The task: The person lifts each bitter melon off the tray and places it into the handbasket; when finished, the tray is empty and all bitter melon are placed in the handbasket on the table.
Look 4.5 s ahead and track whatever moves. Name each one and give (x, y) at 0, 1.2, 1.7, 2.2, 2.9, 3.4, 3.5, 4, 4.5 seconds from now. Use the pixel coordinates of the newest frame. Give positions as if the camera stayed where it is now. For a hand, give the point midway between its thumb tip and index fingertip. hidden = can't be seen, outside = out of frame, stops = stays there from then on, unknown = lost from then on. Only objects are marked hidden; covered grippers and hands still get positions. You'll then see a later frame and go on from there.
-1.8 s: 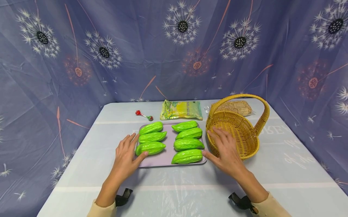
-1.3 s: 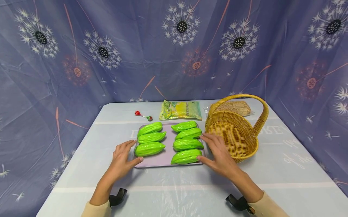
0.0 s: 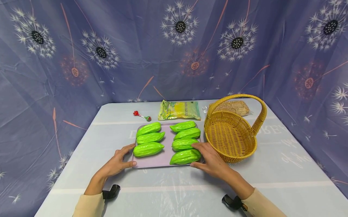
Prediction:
green bitter melon: (186, 157) (185, 156) (184, 156) (184, 156) (192, 145) (206, 137) (210, 135) (220, 130) (224, 127)
right hand: (191, 157) (189, 158) (189, 157) (189, 157) (200, 147) (214, 139) (218, 137) (228, 131) (233, 128)

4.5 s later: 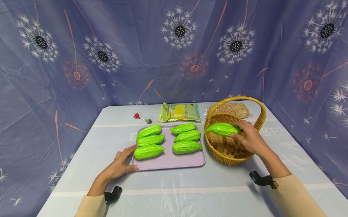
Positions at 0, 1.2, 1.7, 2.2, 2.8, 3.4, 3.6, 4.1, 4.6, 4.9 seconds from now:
green bitter melon: (223, 129) (225, 120) (225, 118) (225, 119) (224, 123) (224, 124) stops
right hand: (232, 130) (233, 119) (231, 117) (231, 118) (229, 121) (228, 122) (228, 123) stops

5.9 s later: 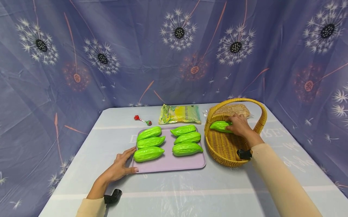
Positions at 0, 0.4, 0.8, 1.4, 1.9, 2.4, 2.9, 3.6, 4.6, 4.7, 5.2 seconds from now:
green bitter melon: (188, 149) (188, 149) (188, 149) (188, 149) (188, 149) (188, 149) (188, 149) (186, 149) (185, 155) stops
right hand: (227, 125) (227, 125) (226, 121) (221, 117) (214, 125) (205, 135) (191, 146) (185, 149) (184, 155) stops

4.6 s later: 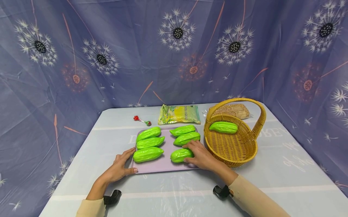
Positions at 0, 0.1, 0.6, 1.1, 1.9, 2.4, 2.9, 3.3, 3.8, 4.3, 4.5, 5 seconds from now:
green bitter melon: (184, 156) (185, 156) (184, 156) (186, 147) (206, 136) (219, 132) (226, 129) stops
right hand: (183, 156) (183, 156) (184, 156) (187, 148) (208, 136) (221, 133) (229, 129) (230, 128) (228, 129) stops

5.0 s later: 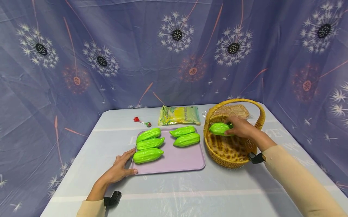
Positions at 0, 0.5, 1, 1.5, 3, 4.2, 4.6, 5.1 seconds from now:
green bitter melon: (223, 130) (224, 131) (226, 136) (227, 137) stops
right hand: (226, 130) (226, 132) (228, 135) (229, 136) (220, 133) (196, 143) (188, 144) (182, 143)

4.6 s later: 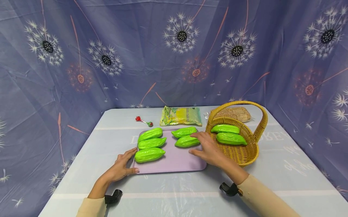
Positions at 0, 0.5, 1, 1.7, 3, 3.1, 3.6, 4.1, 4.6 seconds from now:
green bitter melon: (188, 141) (188, 141) (187, 141) (185, 143) (182, 148) (182, 147) (188, 143) (199, 143) (211, 142)
right hand: (190, 144) (184, 144) (184, 142) (184, 144) (184, 149) (184, 148) (191, 145) (202, 144) (214, 143)

